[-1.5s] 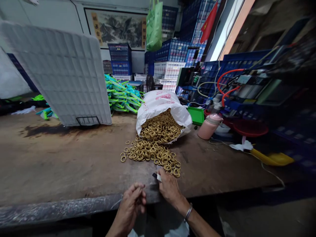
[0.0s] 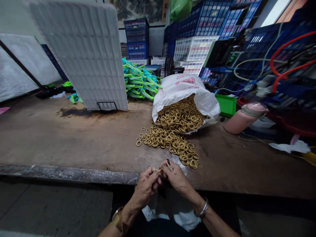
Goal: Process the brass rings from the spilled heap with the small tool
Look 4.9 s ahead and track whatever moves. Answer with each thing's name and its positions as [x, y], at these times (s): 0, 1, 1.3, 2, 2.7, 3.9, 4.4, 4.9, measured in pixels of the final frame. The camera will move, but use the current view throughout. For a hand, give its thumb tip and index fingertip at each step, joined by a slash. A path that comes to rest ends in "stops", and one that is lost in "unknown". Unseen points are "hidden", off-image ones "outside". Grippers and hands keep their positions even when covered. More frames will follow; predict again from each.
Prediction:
small white-handled knife: [169, 165] [181, 164] [197, 165] [170, 158] [165, 159] [161, 159] [162, 161] [162, 164]
brass ring: [159, 170] [164, 178] [160, 178] hidden hidden hidden hidden hidden
brass ring: hidden hidden hidden [159, 160] [157, 161] [160, 167] [154, 167] [155, 167]
left hand: [158, 170]/[159, 176] [161, 175]/[166, 184] [159, 174]/[163, 175] [156, 162]/[155, 161] [157, 162]/[157, 165] [156, 166]/[156, 172] [151, 163]/[153, 169] [153, 165]/[152, 167]
right hand: [162, 165]/[163, 171] [186, 168]/[180, 164] [195, 164]/[196, 160] [161, 158]/[162, 158] [157, 159]/[159, 163] [164, 164]/[161, 165] [154, 165]/[155, 172] [156, 162]/[156, 166]

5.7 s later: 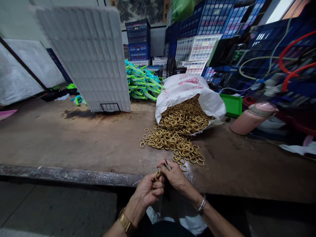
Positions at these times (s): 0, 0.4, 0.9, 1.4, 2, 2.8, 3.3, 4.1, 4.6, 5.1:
small white-handled knife: [167, 165] [164, 173] [163, 174] [167, 169] [168, 167] [168, 165] [167, 167] [163, 174] stops
brass ring: [158, 174] [156, 171] [156, 173] [156, 172] [158, 175] [158, 174] [159, 176] [159, 173] [153, 176] [154, 179]
left hand: [160, 175]/[158, 176] [158, 172]/[157, 173] [159, 172]/[158, 175] [157, 172]/[157, 173] [159, 172]/[160, 175] [156, 169]/[154, 173] [158, 171]/[159, 173] [160, 171]/[158, 174] [159, 172]/[157, 176] [159, 176]/[156, 179]
right hand: [160, 164]/[158, 168] [171, 176]/[163, 174] [168, 175]/[162, 175] [165, 169]/[160, 169] [160, 168]/[161, 172] [160, 165]/[163, 175] [160, 167]/[161, 172] [167, 179]/[160, 177] [167, 178]/[160, 175] [164, 180]/[159, 178]

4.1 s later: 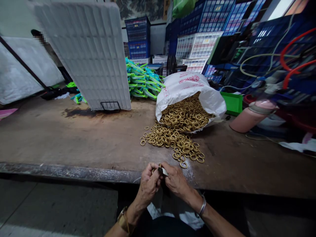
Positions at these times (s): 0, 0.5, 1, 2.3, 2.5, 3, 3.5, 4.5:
small white-handled knife: [163, 171] [162, 171] [163, 173] [187, 166] [186, 167] [182, 167] [181, 166] [174, 159]
brass ring: [159, 169] [154, 172] [154, 176] hidden hidden hidden hidden hidden
brass ring: hidden hidden hidden [178, 172] [176, 175] [172, 173] [172, 171] [169, 174]
left hand: [161, 168]/[158, 170] [160, 169]/[157, 172] [159, 173]/[157, 175] [170, 174]/[169, 177] [174, 178]/[175, 174] [175, 173]/[174, 179] [173, 171]/[173, 178] [168, 173]/[172, 182]
right hand: [167, 176]/[161, 173] [167, 174]/[161, 172] [164, 176]/[160, 175] [180, 167]/[181, 169] [176, 172]/[178, 172] [173, 169]/[175, 175] [173, 166]/[175, 175] [181, 164]/[174, 159]

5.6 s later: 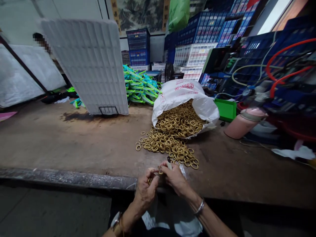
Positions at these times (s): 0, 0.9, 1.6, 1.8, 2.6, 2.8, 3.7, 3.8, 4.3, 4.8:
small white-handled knife: [169, 163] [166, 168] [160, 178] [159, 178] [170, 166] [171, 165] [165, 171] [165, 171] [161, 176] [168, 170]
brass ring: [160, 170] [157, 172] [155, 176] [155, 176] [154, 178] [151, 181] hidden hidden hidden hidden
brass ring: hidden hidden hidden hidden hidden hidden [156, 174] [157, 174] [157, 173] [162, 184]
left hand: [159, 176]/[159, 172] [157, 175]/[156, 180] [156, 174]/[155, 178] [156, 175]/[155, 179] [153, 176]/[155, 176] [151, 174]/[153, 176] [156, 174]/[156, 181] [156, 174]/[157, 181] [158, 173]/[156, 179] [159, 181]/[159, 188]
right hand: [161, 167]/[161, 169] [158, 169]/[159, 174] [165, 182]/[158, 180] [164, 181]/[158, 179] [177, 168]/[171, 164] [177, 169]/[171, 164] [158, 170]/[160, 177] [159, 169]/[160, 176] [166, 182]/[159, 179] [174, 175]/[169, 171]

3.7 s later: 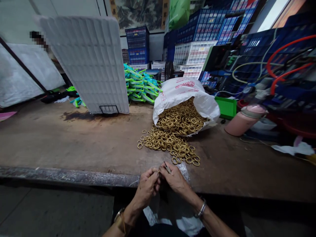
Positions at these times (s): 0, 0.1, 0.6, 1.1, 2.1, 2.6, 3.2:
small white-handled knife: [167, 168] [168, 168] [163, 173] [169, 167] [171, 164] [173, 161] [172, 164]
brass ring: [159, 171] [160, 171] [159, 170] [164, 180] hidden hidden hidden
left hand: [159, 171]/[159, 177] [159, 171]/[159, 178] [161, 170]/[159, 176] [162, 177]/[162, 184] [159, 166]/[158, 171] [164, 172]/[168, 171] [163, 170]/[162, 177]
right hand: [160, 167]/[163, 174] [161, 166]/[162, 173] [168, 178]/[161, 176] [176, 172]/[171, 169] [175, 168]/[170, 166] [166, 164]/[166, 165] [164, 165]/[165, 172]

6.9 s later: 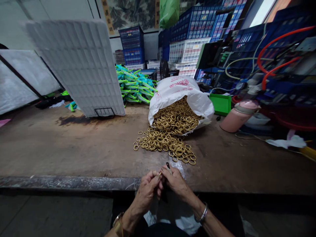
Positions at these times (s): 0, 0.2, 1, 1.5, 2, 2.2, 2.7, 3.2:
small white-handled knife: [169, 168] [167, 174] [162, 176] [162, 177] [176, 161] [173, 160] [176, 161] [171, 164]
brass ring: [160, 173] [160, 173] [158, 174] [158, 174] [161, 181] [156, 176] hidden hidden
brass ring: hidden hidden hidden hidden hidden hidden [168, 163] [161, 172]
left hand: [159, 174]/[161, 182] [160, 174]/[160, 181] [161, 176]/[159, 182] [160, 176]/[159, 182] [160, 176]/[163, 184] [157, 175]/[160, 177] [157, 171]/[158, 172] [158, 176]/[164, 174]
right hand: [161, 168]/[162, 175] [164, 173]/[164, 178] [168, 182]/[162, 179] [167, 182]/[161, 180] [179, 165]/[176, 161] [180, 163]/[176, 160] [170, 161]/[173, 165] [163, 170]/[165, 173]

